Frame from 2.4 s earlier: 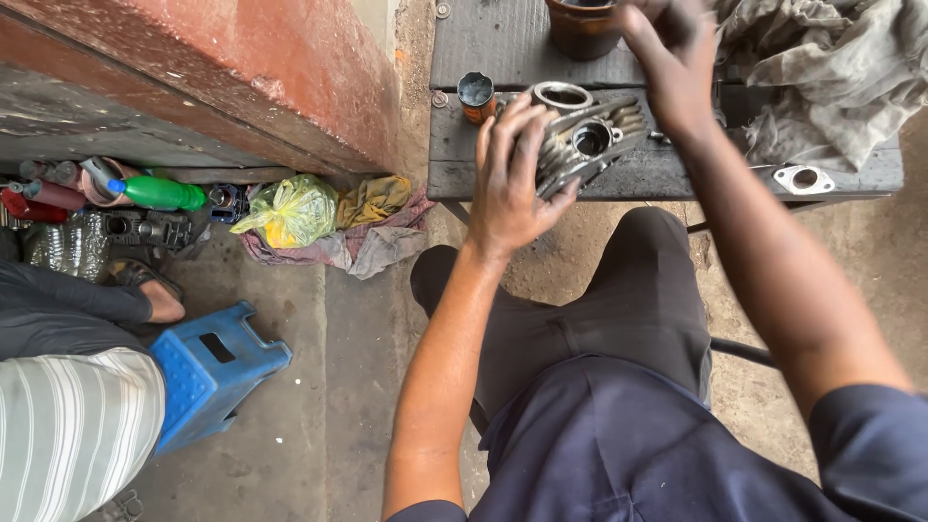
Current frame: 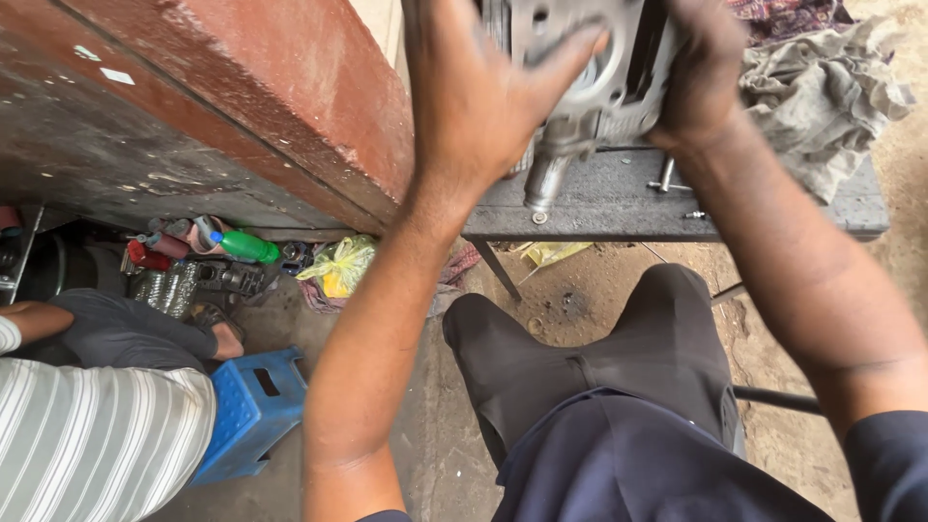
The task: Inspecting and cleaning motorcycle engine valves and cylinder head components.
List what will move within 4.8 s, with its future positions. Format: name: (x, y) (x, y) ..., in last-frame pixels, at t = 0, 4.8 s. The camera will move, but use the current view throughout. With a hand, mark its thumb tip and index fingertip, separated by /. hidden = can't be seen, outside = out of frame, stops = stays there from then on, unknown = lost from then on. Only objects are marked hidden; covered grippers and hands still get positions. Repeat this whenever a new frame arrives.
dirty grey rag: (819, 101) (739, 85)
left hand: (589, 35)/outside (677, 45)/(662, 10)
right hand: outside/(608, 9) (765, 119)/(786, 104)

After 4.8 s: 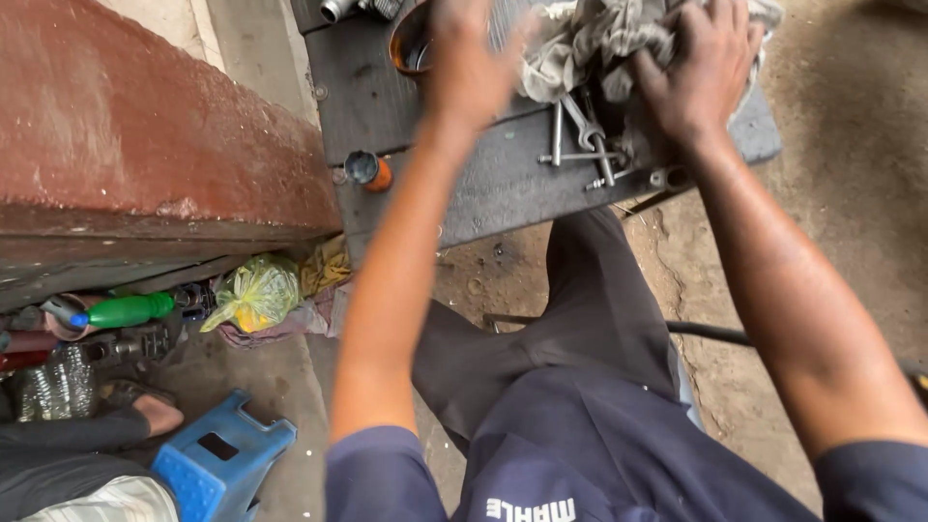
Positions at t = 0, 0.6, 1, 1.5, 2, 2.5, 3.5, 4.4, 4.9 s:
silver finned cylinder head with intake pipe: hidden (700, 75) (707, 88) (671, 96) (470, 194) (444, 178) (442, 171) (448, 217) (448, 217)
dirty grey rag: (616, 43) (461, 203) (392, 392) (398, 397) (430, 359) (493, 144) (505, 173) (602, 253) (587, 279)
steel engine valve: hidden hidden hidden hidden (462, 162) hidden hidden (429, 191) (429, 191)
left hand: (533, 21)/outside (436, 212)/(424, 188) (317, 385)/(352, 372) (313, 403)/(350, 373) (362, 338)/(367, 303) (523, 194)/(513, 149) (504, 209)/(484, 180) (468, 219)/(451, 203) (428, 207)/(406, 203)
right hand: (654, 65)/(673, 42) (517, 242)/(515, 201) (695, 147)/(723, 126) (688, 147)/(672, 129) (557, 258)/(538, 238) (554, 237)/(545, 209) (555, 214)/(558, 178) (626, 218)/(619, 172) (566, 272)/(572, 211)

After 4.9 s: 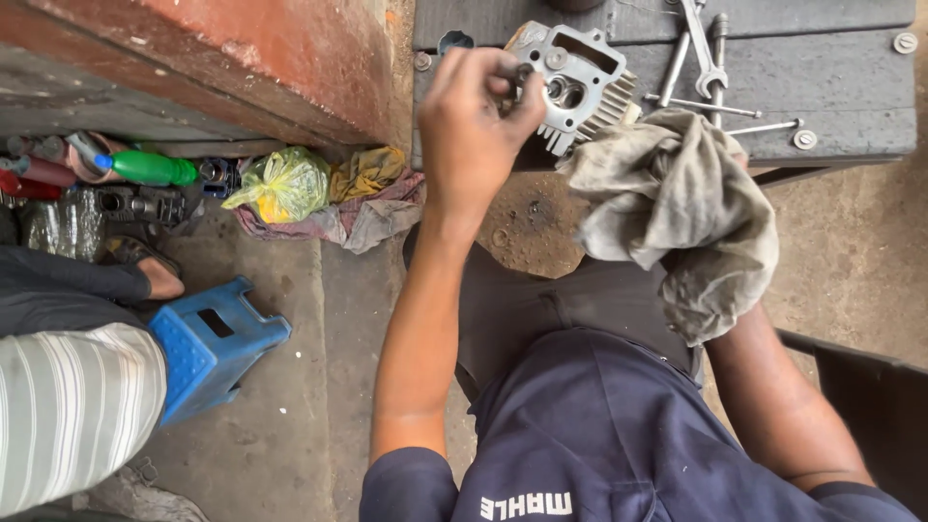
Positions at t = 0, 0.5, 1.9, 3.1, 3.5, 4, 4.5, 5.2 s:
dirty grey rag: (684, 203) (626, 212) (663, 251) (661, 217) (681, 236) (710, 255) (647, 245) (684, 332)
steel engine valve: (522, 73) hidden (596, 186) (580, 213) (582, 248) (573, 249) (564, 250) (617, 248)
left hand: (540, 82)/(515, 75) (603, 203)/(616, 198) (574, 168)/(595, 173) (643, 215)/(643, 213) (660, 245)/(640, 236) (648, 259)/(667, 248) (637, 252)/(638, 249) (660, 244)/(686, 199)
right hand: (668, 188)/(689, 129) (631, 203)/(617, 185) (685, 193)/(658, 209) (671, 198)/(656, 175) (687, 189)/(663, 190) (708, 198)/(686, 188) (648, 262)/(643, 211) (636, 270)/(630, 258)

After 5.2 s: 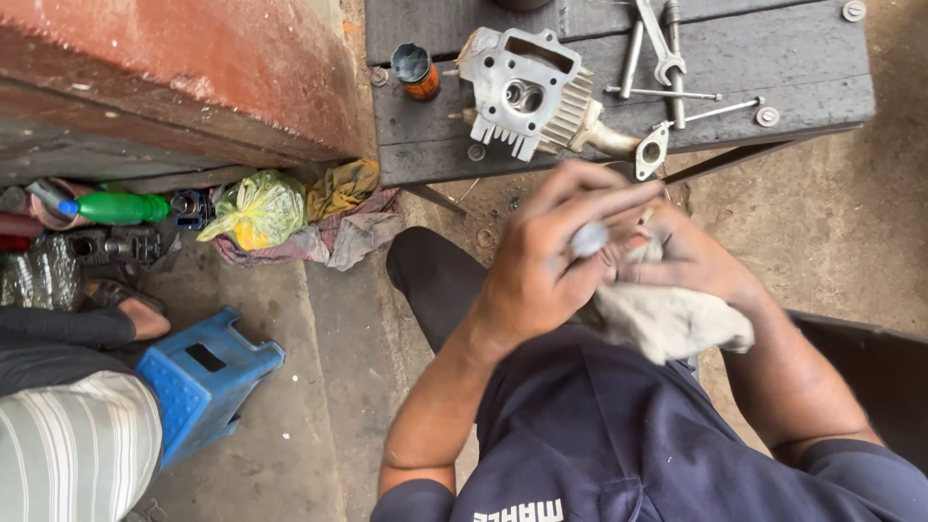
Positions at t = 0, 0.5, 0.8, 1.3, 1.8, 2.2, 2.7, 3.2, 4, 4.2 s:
dirty grey rag: (667, 316) (652, 290) (633, 287) (639, 292) (653, 262) (720, 217) (658, 210) (673, 211) (637, 220) (649, 226)
steel engine valve: (587, 241) (520, 262) (505, 252) (510, 256) (599, 297) (571, 271) hidden hidden hidden hidden
steel engine valve: hidden (616, 244) (595, 240) (596, 241) (608, 267) (619, 289) hidden hidden (607, 239) (582, 248)
left hand: (629, 233)/(650, 185) (616, 259)/(608, 236) (598, 260)/(575, 243) (600, 244)/(575, 185) (626, 269)/(644, 198) (628, 277)/(616, 175) (590, 240)/(567, 152) (645, 267)/(650, 235) (606, 235)/(618, 219) (607, 241)/(606, 230)
right hand: (614, 258)/(608, 247) (638, 240)/(615, 240) (618, 262)/(607, 240) (616, 258)/(610, 237) (636, 225)/(649, 169) (836, 152)/(756, 147) (699, 179)/(685, 162) (699, 170)/(697, 132) (644, 194)/(669, 176) (674, 191)/(687, 173)

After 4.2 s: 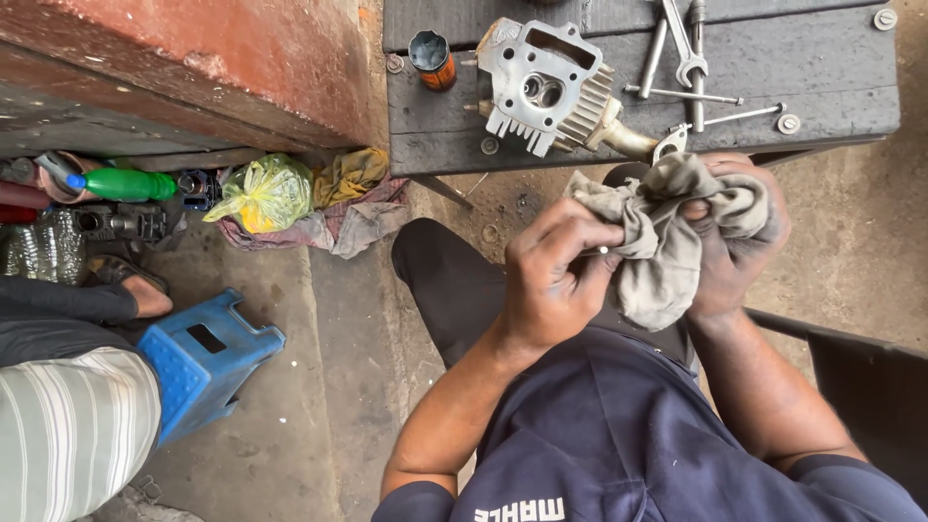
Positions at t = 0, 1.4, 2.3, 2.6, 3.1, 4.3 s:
dirty grey rag: (667, 232) (654, 323) (748, 37) stops
steel engine valve: hidden (524, 276) (501, 244) (520, 233) (386, 78) hidden
steel engine valve: (597, 251) hidden (567, 240) (582, 230) (698, 230) (691, 229)
left hand: (618, 245)/(618, 234) (600, 271)/(604, 266) (551, 237)/(549, 213) (549, 226)/(558, 203) (394, 78)/(404, 56) (459, 66)/(405, 12)
right hand: (689, 197)/(703, 180) (657, 260)/(637, 248) (731, 116)/(723, 100) (593, 245)/(596, 204) (687, 232)/(705, 222) (683, 234)/(698, 230)

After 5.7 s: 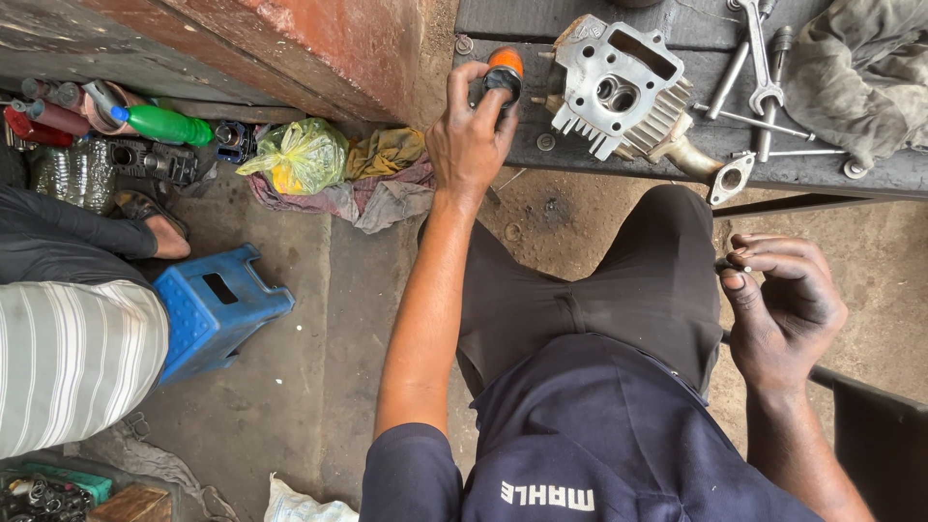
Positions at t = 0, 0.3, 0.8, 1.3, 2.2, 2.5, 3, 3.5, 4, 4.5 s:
small orange paste tin: (503, 74) (503, 72) (499, 62) (498, 60) (503, 62) (502, 55) (520, 55) stops
steel engine valve: hidden hidden hidden hidden hidden hidden (535, 150) (639, 287) (641, 296) hidden
steel engine valve: (732, 267) (732, 266) (732, 266) (732, 266) (733, 269) (733, 272) (765, 267) (768, 248) (768, 255) (769, 262)
left hand: (515, 108)/(503, 98) (512, 103)/(501, 98) (509, 88)/(500, 80) (507, 81)/(492, 71) (514, 93)/(504, 81) (509, 80)/(492, 60) (581, 162)/(579, 110) (651, 337)/(686, 217) (666, 339)/(711, 244) (672, 316)/(724, 252)
right hand: (722, 272)/(738, 268) (721, 272)/(738, 268) (722, 273)/(738, 269) (721, 273)/(737, 269) (723, 275)/(739, 271) (725, 277)/(742, 275) (768, 271)/(789, 260) (793, 261)/(859, 213) (794, 270)/(863, 243) (798, 274)/(869, 251)

